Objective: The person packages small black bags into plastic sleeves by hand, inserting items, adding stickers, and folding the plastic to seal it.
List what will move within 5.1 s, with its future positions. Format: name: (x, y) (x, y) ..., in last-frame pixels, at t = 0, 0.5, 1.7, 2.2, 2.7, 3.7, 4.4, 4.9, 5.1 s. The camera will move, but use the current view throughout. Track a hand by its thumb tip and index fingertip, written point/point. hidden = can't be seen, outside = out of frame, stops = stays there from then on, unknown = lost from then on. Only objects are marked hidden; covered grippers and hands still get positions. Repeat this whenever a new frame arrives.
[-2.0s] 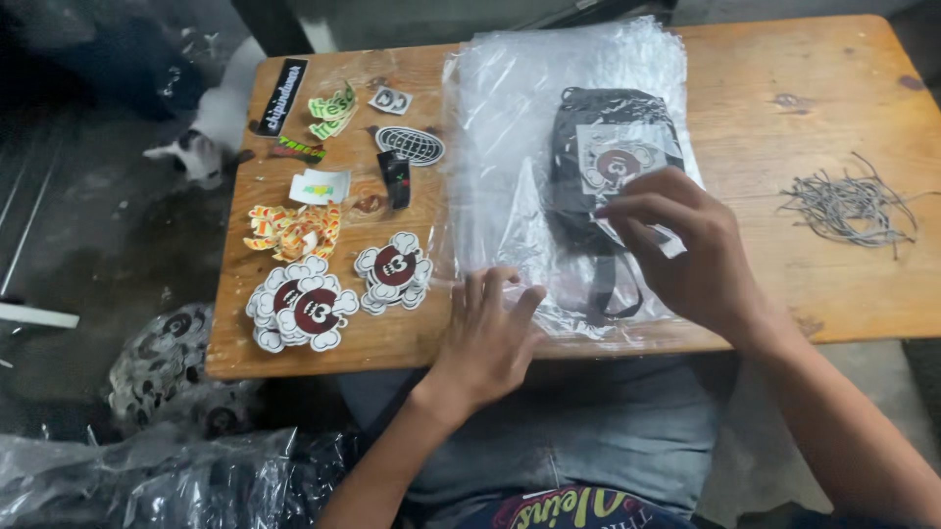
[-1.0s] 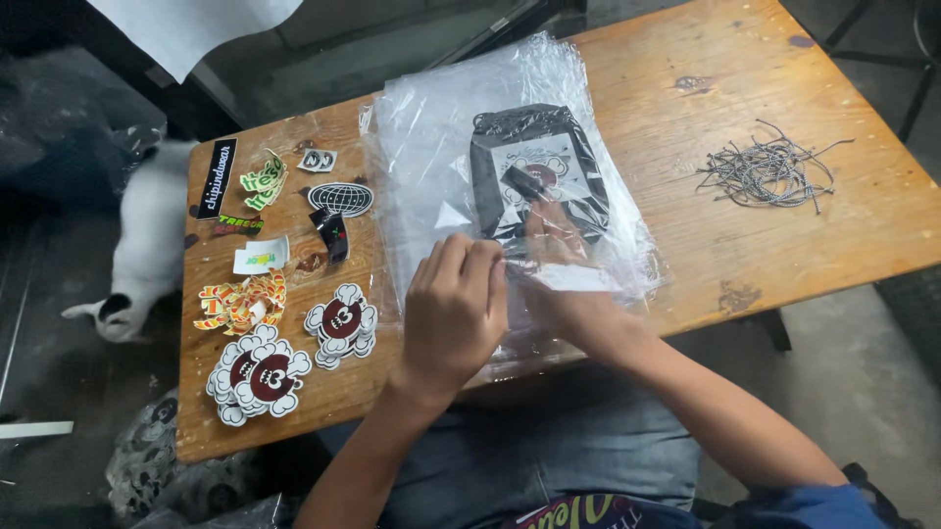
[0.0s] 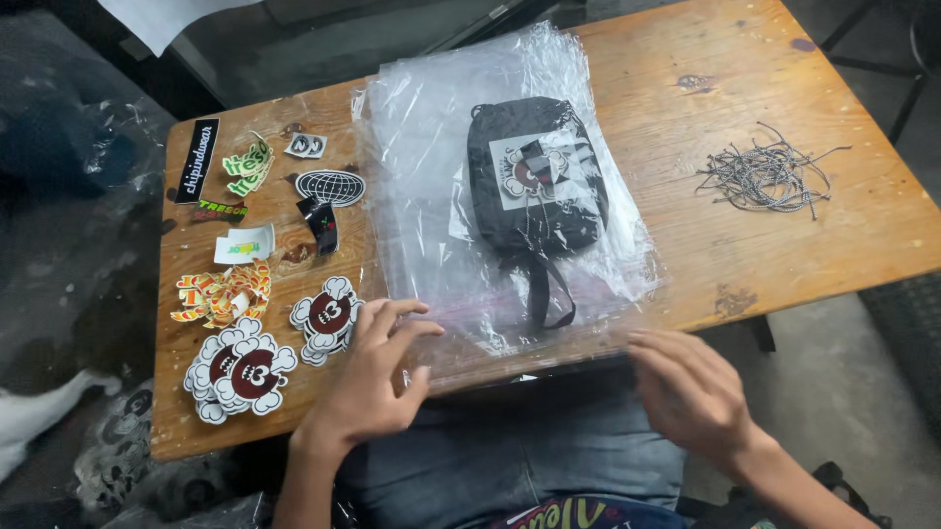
black pouch with white print: (535, 176) (535, 176) (535, 176) (535, 176) (535, 176) (471, 224) outside outside outside
clear plastic sleeve: (503, 203) (503, 206) (500, 177) (500, 166) (495, 165) (450, 205) outside outside outside
left hand: (424, 368)/(441, 338) (426, 347)/(469, 318) (405, 244)/(416, 257) (461, 279)/(486, 230) (455, 272)/(474, 231) (347, 269)/(307, 227) outside unknown
right hand: (643, 367)/(630, 353) (638, 308)/(598, 285) (611, 192)/(605, 224) (607, 184)/(606, 211) (544, 269)/(537, 235) (549, 216)/(518, 227) (155, 492)/(176, 475) outside outside

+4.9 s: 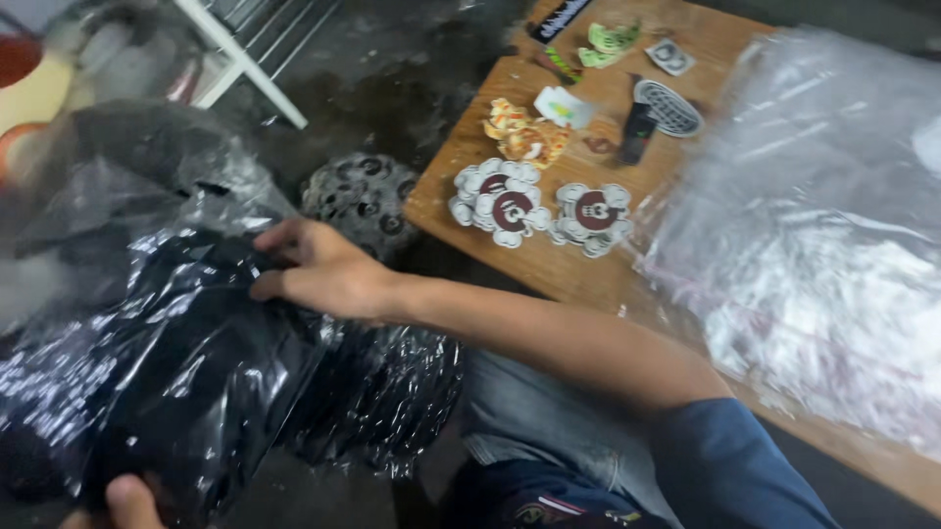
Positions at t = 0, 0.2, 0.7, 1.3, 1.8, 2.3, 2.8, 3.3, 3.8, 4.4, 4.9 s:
black pouch with white print: (198, 375) (195, 375) (277, 326) hidden hidden hidden hidden hidden hidden hidden hidden
clear plastic sleeve: (176, 360) (169, 358) (245, 305) hidden hidden hidden hidden hidden hidden hidden hidden
black pouch with anime print: hidden hidden hidden hidden outside outside outside outside (858, 242) stops
right hand: (255, 290)/(256, 247) (253, 287)/(266, 242) (294, 338)/(285, 286) (690, 322)/(685, 297) outside outside outside outside outside outside unknown

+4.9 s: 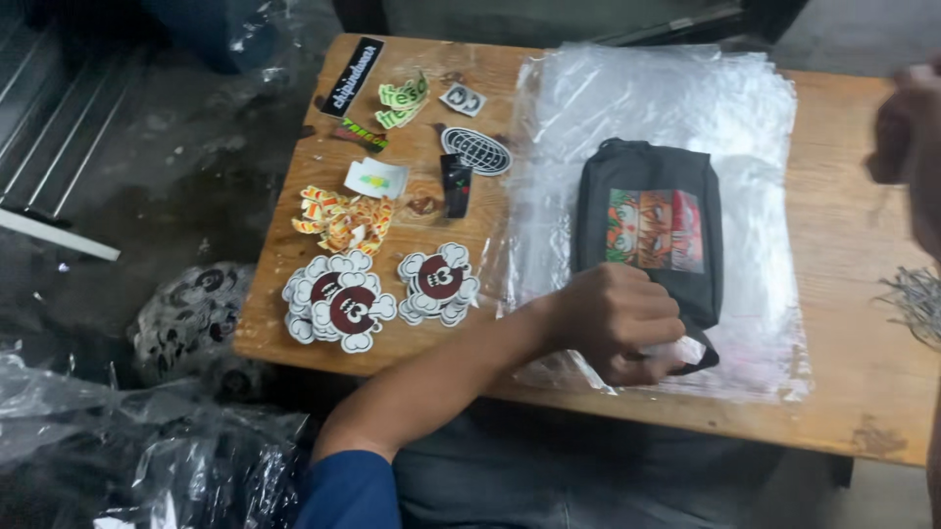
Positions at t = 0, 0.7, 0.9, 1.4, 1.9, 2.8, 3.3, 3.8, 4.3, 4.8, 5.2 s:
black and white string: hidden hidden hidden hidden hidden hidden hidden hidden (704, 222) (766, 221) (754, 252)
skull and crossbones tag: (438, 278) (418, 279) (422, 275) (601, 220) (670, 203) (675, 224) (674, 224) (674, 223) (682, 228) (721, 260) (753, 284)
left hand: (679, 356)/(662, 340) (638, 427)/(633, 398) (636, 427)/(639, 406) (631, 238)/(603, 203) (648, 202)/(650, 205) (661, 234)/(651, 246) (659, 233)/(649, 251) (665, 232)/(652, 248) (675, 231)/(666, 238) (686, 286)/(685, 269) (665, 327)/(683, 306)

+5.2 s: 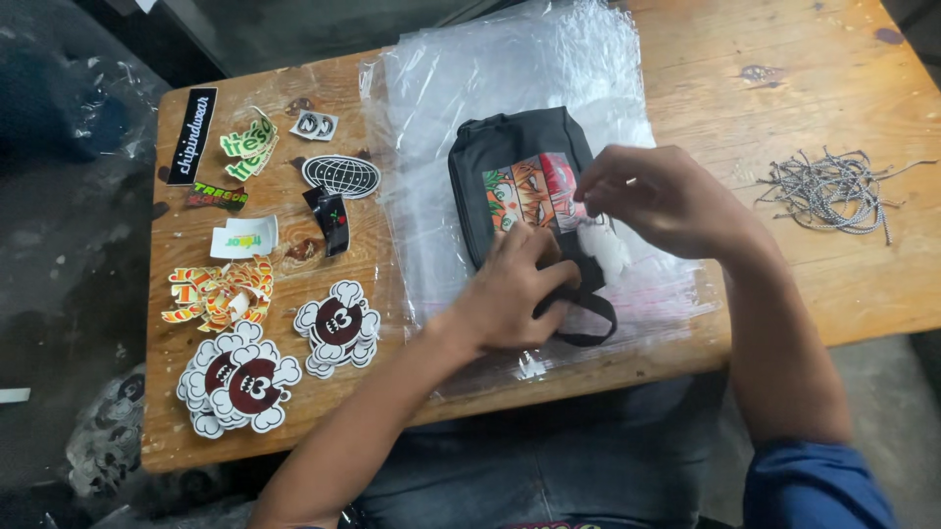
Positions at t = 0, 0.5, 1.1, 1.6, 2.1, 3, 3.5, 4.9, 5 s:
black and white string: (604, 213) (579, 238) (578, 244) (559, 246) (540, 247) (535, 242) (528, 248) (534, 252) (535, 251)
skull and crossbones tag: (604, 250) (594, 275) (596, 283) (589, 285) (558, 292) stops
left hand: (562, 305)/(570, 279) (552, 271)/(555, 260) (537, 257)/(529, 255) (540, 257)/(540, 272) (517, 212)/(519, 237) (520, 219)/(522, 209) (517, 218)/(523, 217) (532, 231)/(540, 229) (531, 228)/(538, 227)
right hand: (594, 194)/(575, 194) (580, 242)/(563, 230) (576, 263)/(554, 243) (559, 253)/(560, 238) (579, 227)/(573, 233) (538, 205)/(527, 195) (527, 210)/(520, 196) (529, 229)/(523, 225) (528, 229)/(525, 223)

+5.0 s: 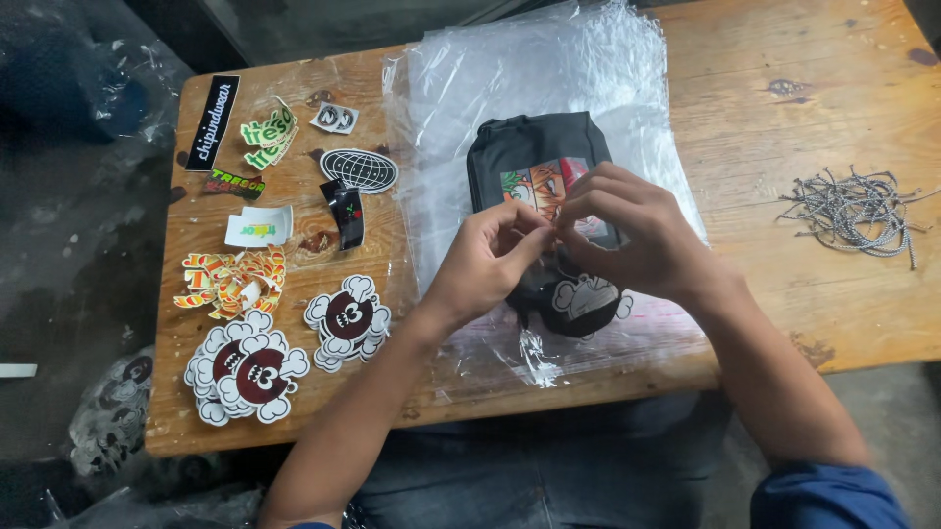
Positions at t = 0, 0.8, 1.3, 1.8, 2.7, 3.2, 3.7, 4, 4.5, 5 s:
left hand: (554, 232)/(561, 232) (549, 229)/(555, 225) (538, 220)/(543, 228) (544, 225)/(539, 233) (533, 223)/(543, 240) (547, 227)/(551, 243) (542, 219)/(551, 231) (543, 226)/(549, 234) (537, 234)/(541, 241) (536, 235)/(536, 245)
right hand: (552, 232)/(550, 227) (553, 217)/(561, 233) (542, 231)/(543, 218) (553, 231)/(548, 229) (550, 233)/(543, 224) (557, 231)/(555, 228) (554, 224)/(553, 215) (560, 214)/(556, 203) (572, 238)/(571, 222) (576, 244)/(572, 238)

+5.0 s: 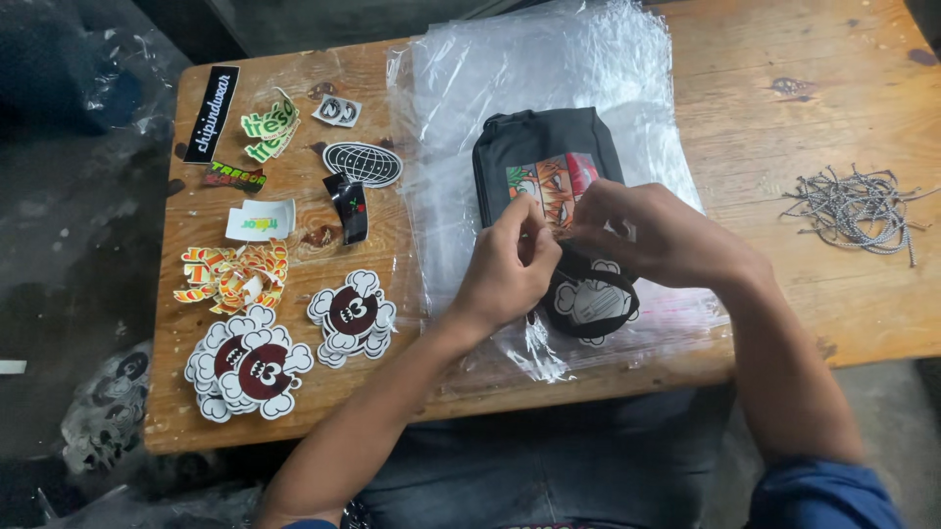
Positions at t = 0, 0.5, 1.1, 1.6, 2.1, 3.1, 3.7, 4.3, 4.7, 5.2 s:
black pouch with anime print: (548, 197) (548, 197) (548, 197) (548, 197) (548, 197) (595, 215) (709, 363) (744, 411) (684, 363) (624, 280)
black and white string: (566, 253) (577, 281) (583, 288) (574, 286) (572, 272) (614, 284) (743, 428) (821, 498) (740, 421) (623, 333)
skull and crossbones tag: (595, 301) (606, 326) (610, 325) (615, 285) (593, 211) (579, 227) (695, 368) (742, 427) (677, 370) (614, 293)
clear plastic sleeve: (548, 185) (548, 185) (548, 185) (548, 185) (548, 185) (548, 185) (544, 194) (552, 197) (556, 198) (566, 202)
left hand: (545, 233)/(545, 242) (561, 262)/(547, 267) (554, 266)/(539, 272) (543, 268)/(525, 276) (543, 269)/(534, 275) (563, 214)/(547, 212) (525, 301)/(518, 277) (549, 259)/(539, 264) (550, 266)/(538, 274) (582, 289)/(570, 296)
right hand: (586, 242)/(582, 236) (617, 297)/(616, 286) (631, 318)/(631, 294) (641, 293)/(639, 305) (644, 284)/(604, 225) (715, 255)/(697, 218) (777, 400)/(765, 376) (848, 453)/(837, 396) (771, 381)/(757, 364) (667, 318)/(659, 288)

